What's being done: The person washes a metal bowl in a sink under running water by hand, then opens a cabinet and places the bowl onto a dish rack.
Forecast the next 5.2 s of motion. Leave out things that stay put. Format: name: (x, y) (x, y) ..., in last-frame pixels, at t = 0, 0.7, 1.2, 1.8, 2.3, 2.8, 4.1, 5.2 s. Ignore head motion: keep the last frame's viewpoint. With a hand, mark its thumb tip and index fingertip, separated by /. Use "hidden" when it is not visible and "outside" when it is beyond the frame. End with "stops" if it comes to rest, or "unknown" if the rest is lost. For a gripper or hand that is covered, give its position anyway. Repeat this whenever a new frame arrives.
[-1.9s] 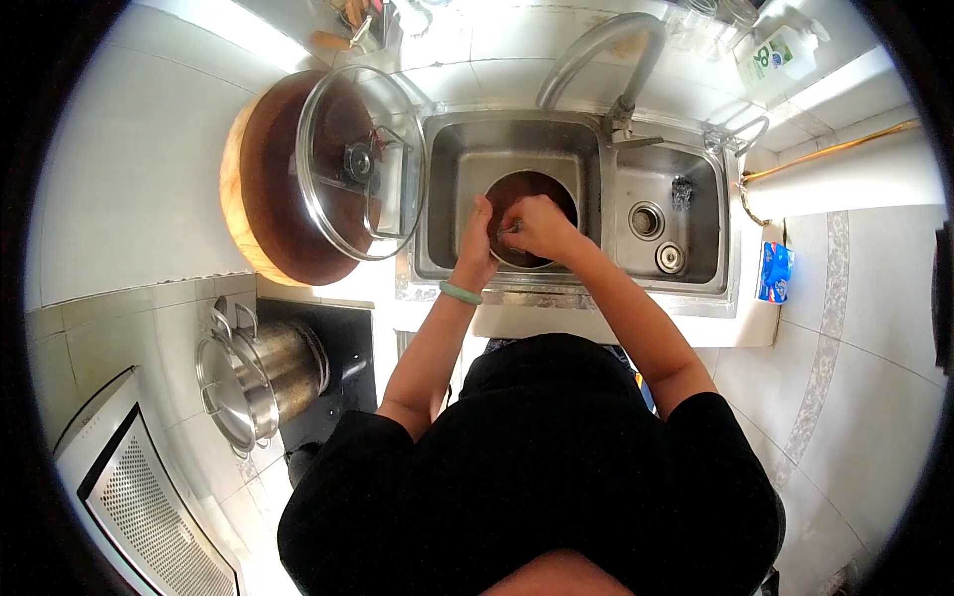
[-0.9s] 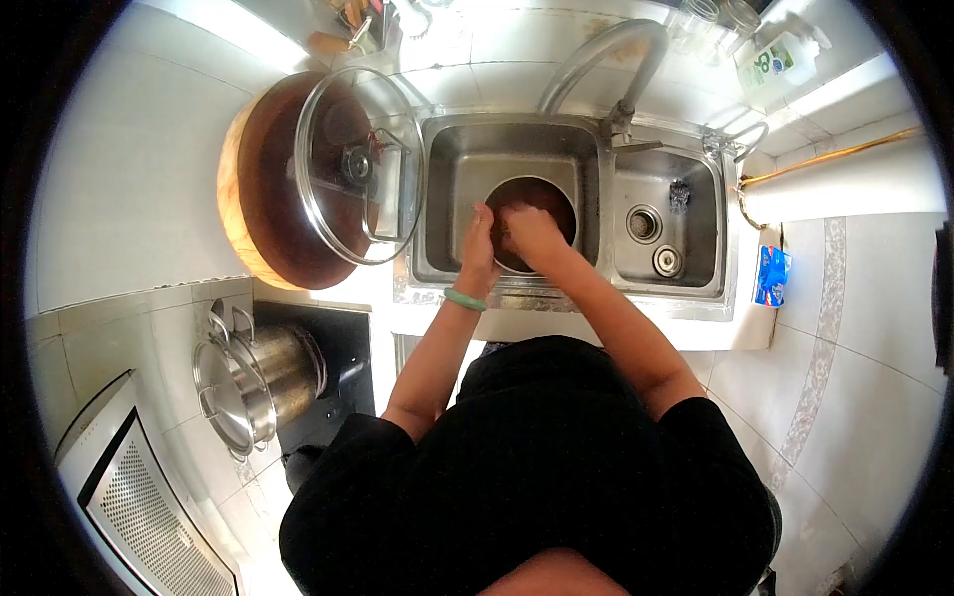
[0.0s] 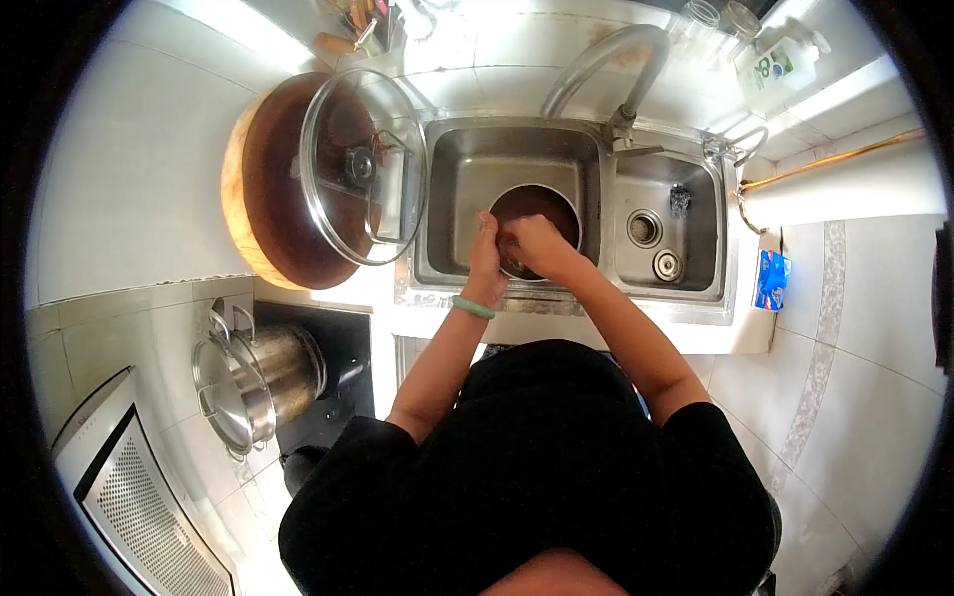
metal bowl: (534, 231) (540, 224) (528, 217) (497, 190) (489, 187) (458, 167) (420, 149) (448, 192)
silver-gray scrubbing cloth: (508, 247) (512, 219) (529, 199) (473, 203) (463, 182) (424, 166) (475, 121) (505, 166)
left hand: (480, 212)/(510, 211) (519, 249)/(516, 212) (508, 241)/(489, 197) (464, 205)/(451, 167) (454, 213)/(442, 177) (406, 176)/(429, 161) (406, 191)/(355, 134) (433, 237)/(391, 191)
right hand: (507, 250)/(506, 242) (519, 226)/(510, 213) (518, 242)/(512, 222) (504, 239)/(480, 219) (487, 224)/(460, 196) (451, 216)/(423, 187) (458, 129)/(462, 94) (502, 154)/(512, 159)

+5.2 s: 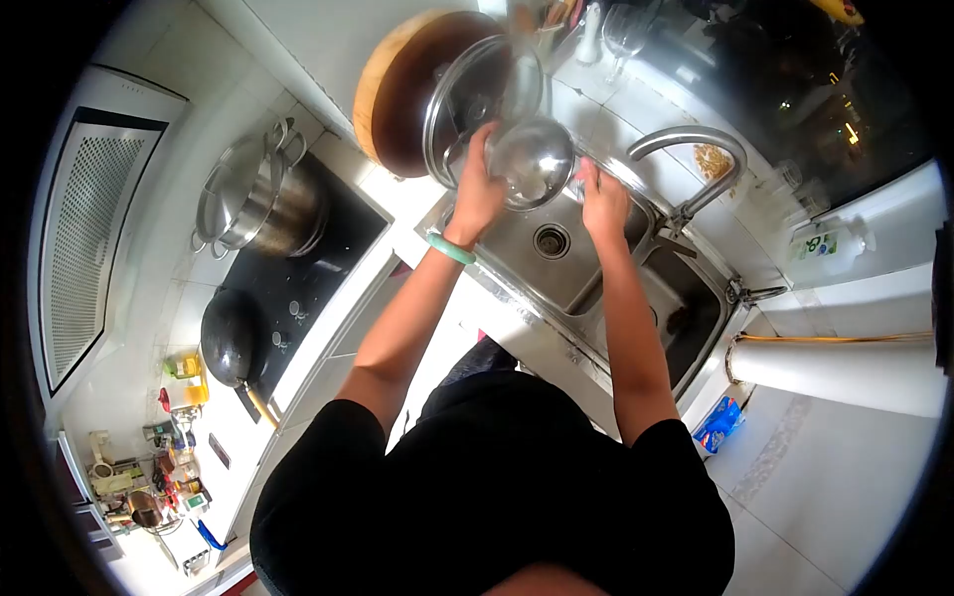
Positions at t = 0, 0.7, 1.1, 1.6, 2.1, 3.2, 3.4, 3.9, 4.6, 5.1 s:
metal bowl: (531, 161) (540, 166) (548, 175) (548, 178) (545, 179) (539, 180) (541, 179) (538, 176) (548, 193) (543, 188)
silver-gray scrubbing cloth: (578, 177) (587, 180) (594, 161) (591, 161) (590, 162) (587, 165) (588, 165) (572, 170) (564, 175) (560, 178)
left hand: (499, 180)/(499, 127) (513, 190)/(503, 136) (526, 199)/(513, 143) (527, 201)/(512, 143) unknown
right hand: (584, 165)/(586, 179) (569, 172)/(576, 165) (567, 145)/(586, 158) (575, 155)/(582, 152) (574, 151)/(579, 146) (572, 158)/(578, 158) (573, 157)/(578, 157) (578, 182)/(575, 159) (545, 187)/(543, 184) (545, 204)/(550, 186)

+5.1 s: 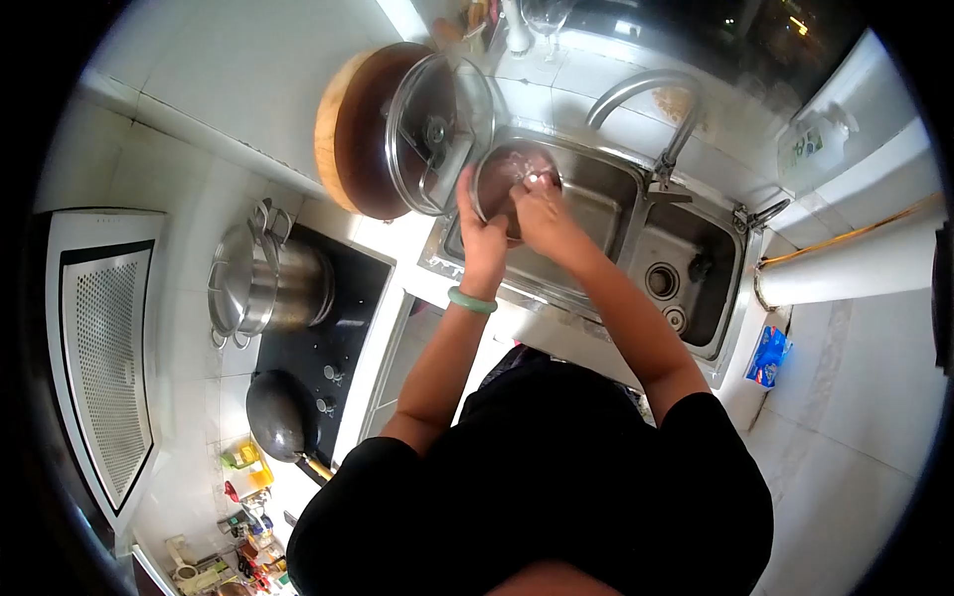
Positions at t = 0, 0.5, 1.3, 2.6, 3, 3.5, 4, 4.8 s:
metal bowl: (516, 188) (509, 201) (503, 183) (538, 194) (540, 196) (543, 195) (547, 196) (555, 204)
silver-gray scrubbing cloth: (531, 171) (517, 199) (536, 196) (568, 158) (569, 157) (574, 157) (579, 156) (602, 179)
left hand: (503, 219)/(472, 167) (493, 229)/(469, 170) (492, 215)/(474, 175) (536, 224)/(497, 168) (537, 228)/(501, 172) (532, 228)/(502, 167) (539, 229)/(507, 169) (543, 225)/(526, 182)
right hand: (524, 201)/(523, 182) (534, 214)/(515, 182) (551, 223)/(530, 188) (556, 169)/(566, 154) (558, 171)/(567, 154) (555, 174)/(562, 159) (556, 174)/(569, 166) (592, 190)/(596, 190)

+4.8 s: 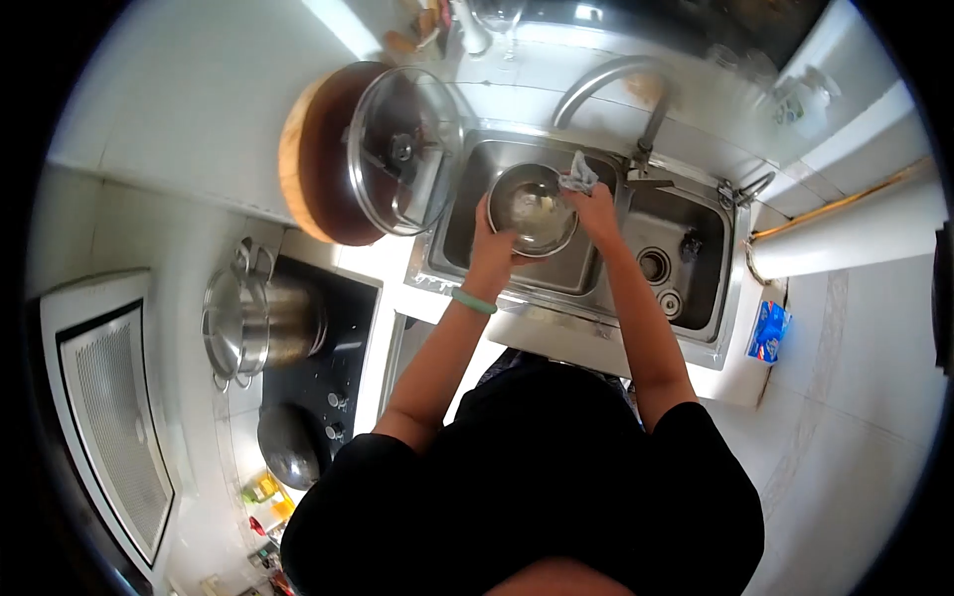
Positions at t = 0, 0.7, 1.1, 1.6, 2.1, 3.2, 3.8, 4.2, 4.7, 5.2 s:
metal bowl: (532, 209) (530, 171) (527, 178) (525, 198) (520, 212) (531, 231) (508, 228) (510, 217) (531, 215) (535, 218)
silver-gray scrubbing cloth: (578, 176) (661, 181) (639, 184) (528, 196) (517, 228) (530, 225) (508, 207) hidden hidden hidden
left hand: (521, 234)/(499, 191) (515, 185)/(503, 157) (512, 189)/(501, 164) (514, 208)/(501, 177) (509, 219)/(499, 194) (519, 214)/(516, 222) (503, 232)/(504, 234) (503, 224)/(501, 216) (517, 216)/(518, 206) (519, 226)/(527, 217)
right hand: (568, 189)/(573, 187) (666, 195)/(672, 176) (637, 196)/(649, 177) (522, 206)/(527, 192) (510, 236)/(510, 227) (526, 232)/(530, 226) (501, 230)/(510, 212) (513, 203)/(518, 195) (550, 212)/(524, 212) (535, 206)/(531, 217)

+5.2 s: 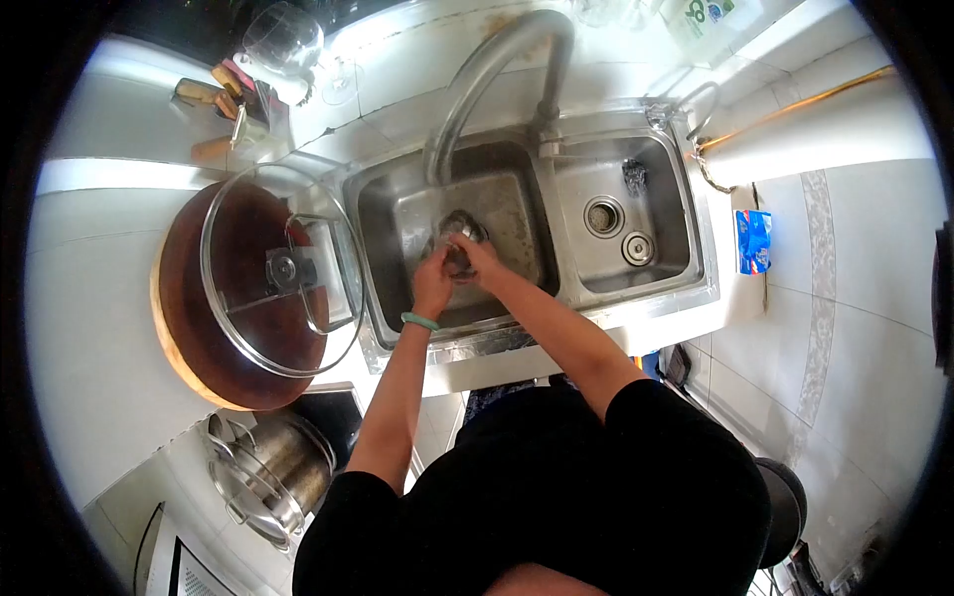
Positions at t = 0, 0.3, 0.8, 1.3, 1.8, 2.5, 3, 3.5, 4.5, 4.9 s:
metal bowl: (459, 246) (447, 240) (446, 246) (426, 234) (439, 250) (444, 247) (451, 245) (452, 248) (435, 261) (413, 281)
silver-gray scrubbing cloth: hidden (465, 263) (468, 266) (462, 254) (516, 207) (724, 113) (704, 119) (697, 116) (494, 248) (425, 250)
left hand: (447, 264)/(450, 249) (449, 269)/(448, 255) (428, 266)/(414, 238) (425, 259)/(391, 234) (434, 270)/(406, 250) (438, 268)/(413, 247) (443, 265)/(425, 247) (443, 270)/(421, 250) (429, 276)/(403, 259) (413, 294)/(380, 278)
right hand: (452, 235)/(454, 244) (462, 244)/(462, 252) (464, 265)/(464, 263) (458, 245)/(468, 235) (529, 212)/(524, 202) (754, 119)/(755, 120) (728, 136)/(723, 135) (709, 140)/(724, 137) (509, 234)/(505, 228) (427, 254)/(426, 240)

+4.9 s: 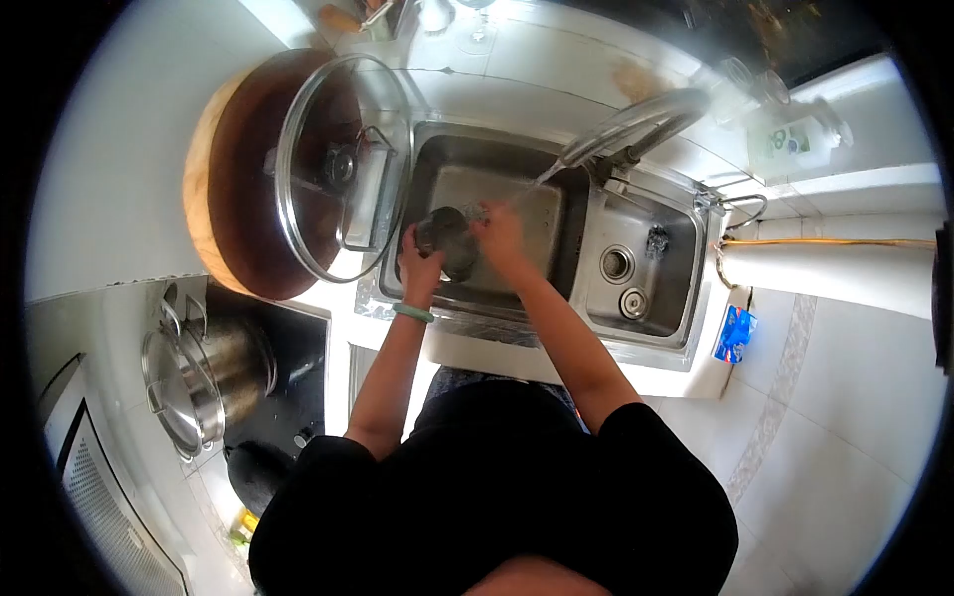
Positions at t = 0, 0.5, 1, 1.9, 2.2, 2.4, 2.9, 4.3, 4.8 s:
metal bowl: (444, 241) (448, 241) (458, 242) (458, 240) (440, 247) (439, 247) (469, 239) (511, 238) (516, 240)
silver-gray scrubbing cloth: (475, 218) (483, 233) (498, 230) (502, 230) (490, 228) (492, 230) (578, 212) (736, 206) (736, 206)
left hand: (440, 253)/(413, 225) (443, 253)/(419, 225) (451, 252)/(427, 225) (456, 249)/(432, 223) (440, 253)/(408, 227) (439, 253)/(403, 228) (463, 243)/(434, 221) (494, 247)/(488, 229) (490, 232)/(485, 231)
right hand: (476, 222)/(479, 210) (493, 226)/(490, 217) (497, 233)/(497, 224) (521, 223)/(519, 208) (500, 226)/(505, 212) (502, 227)/(506, 213) (593, 217)/(597, 196) (533, 255)/(549, 237) (545, 254)/(551, 232)

